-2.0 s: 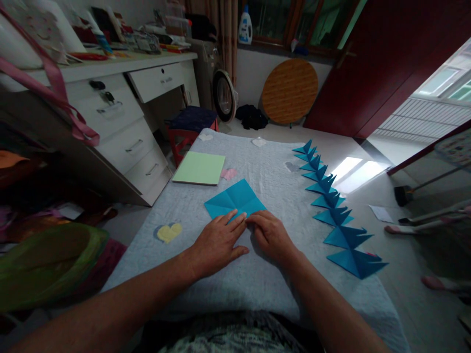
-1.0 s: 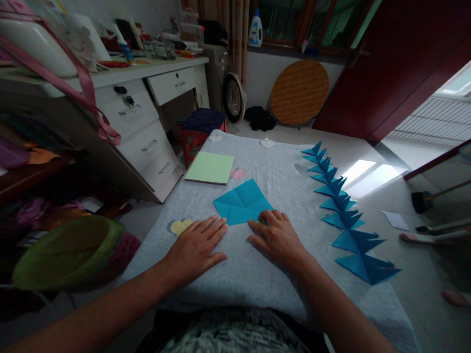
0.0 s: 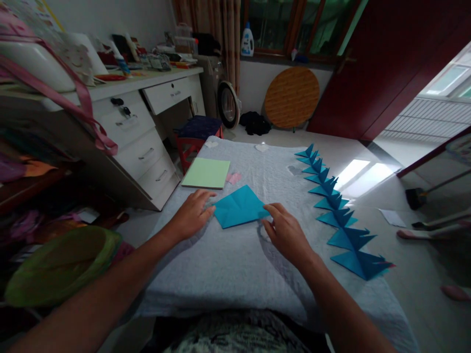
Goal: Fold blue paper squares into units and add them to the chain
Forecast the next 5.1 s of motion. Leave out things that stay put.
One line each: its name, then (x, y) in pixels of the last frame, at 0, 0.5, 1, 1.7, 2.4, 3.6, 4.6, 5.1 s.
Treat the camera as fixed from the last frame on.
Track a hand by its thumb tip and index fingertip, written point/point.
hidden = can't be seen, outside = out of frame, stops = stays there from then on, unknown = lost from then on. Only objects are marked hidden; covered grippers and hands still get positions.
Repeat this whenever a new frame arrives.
left hand: (215, 208)/(219, 198) (223, 208)/(232, 191) unknown
right hand: (265, 221)/(260, 210) (258, 224)/(249, 220) (269, 220)/(260, 214) (264, 221)/(258, 219) (264, 222)/(257, 222) (264, 218)/(263, 223) stops

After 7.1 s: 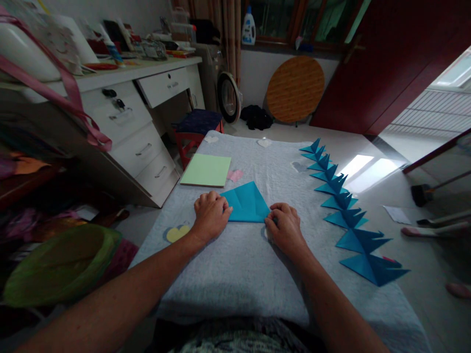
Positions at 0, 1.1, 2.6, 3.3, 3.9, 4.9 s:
left hand: (230, 208)/(226, 211) (247, 239)/(248, 217) (251, 257)/(256, 224) (252, 256)/(256, 224) (252, 256)/(258, 226) (259, 258)/(262, 225)

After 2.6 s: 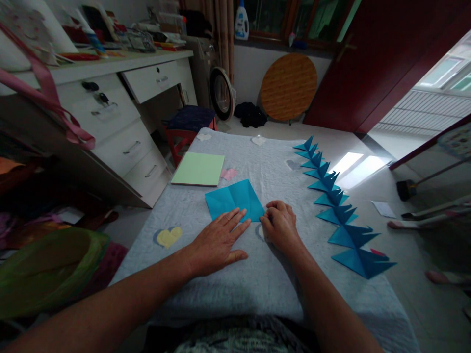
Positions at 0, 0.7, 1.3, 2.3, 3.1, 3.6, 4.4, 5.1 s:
left hand: (246, 256)/(250, 223) (247, 255)/(250, 223) (246, 255)/(252, 225) (254, 257)/(257, 224) (254, 255)/(259, 225) (254, 256)/(258, 223) stops

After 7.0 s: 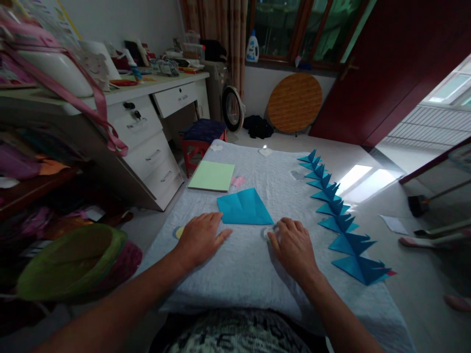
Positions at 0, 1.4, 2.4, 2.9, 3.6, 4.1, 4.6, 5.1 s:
left hand: (229, 229)/(224, 218) (232, 218)/(238, 214) (236, 232)/(237, 233) (239, 225)/(235, 226) (235, 219)/(229, 224) (235, 218)/(229, 223) (234, 218)/(229, 223) (233, 217)/(235, 212)
right hand: (270, 233)/(272, 228) (265, 222)/(258, 209) (264, 228)/(260, 231) (267, 232)/(264, 234) (269, 231)/(268, 235) stops

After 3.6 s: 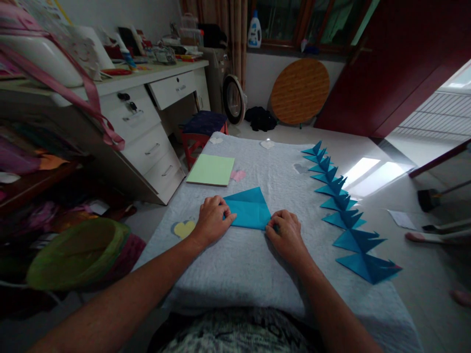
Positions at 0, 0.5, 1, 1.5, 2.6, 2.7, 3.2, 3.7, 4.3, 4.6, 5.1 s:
left hand: (234, 214)/(229, 220) (235, 213)/(228, 219) (234, 214)/(228, 218) (233, 213)/(234, 207) (251, 262)/(253, 229) (252, 264)/(254, 228) (253, 266)/(258, 231) (254, 266)/(258, 231) unknown

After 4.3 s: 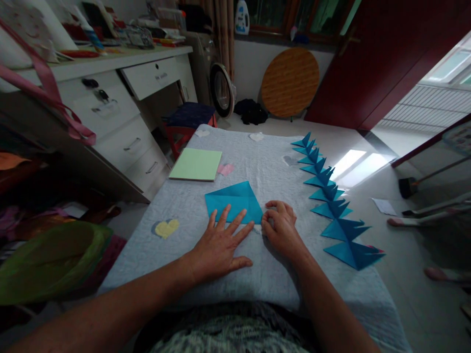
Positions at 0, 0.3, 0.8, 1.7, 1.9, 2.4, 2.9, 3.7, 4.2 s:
right hand: (266, 221)/(262, 224) (261, 220)/(260, 225) (264, 220)/(262, 221) (280, 217)/(273, 202) (272, 219)/(265, 205) (261, 220)/(254, 201) (263, 218)/(254, 204) (255, 225)/(245, 226) (256, 223)/(251, 224)

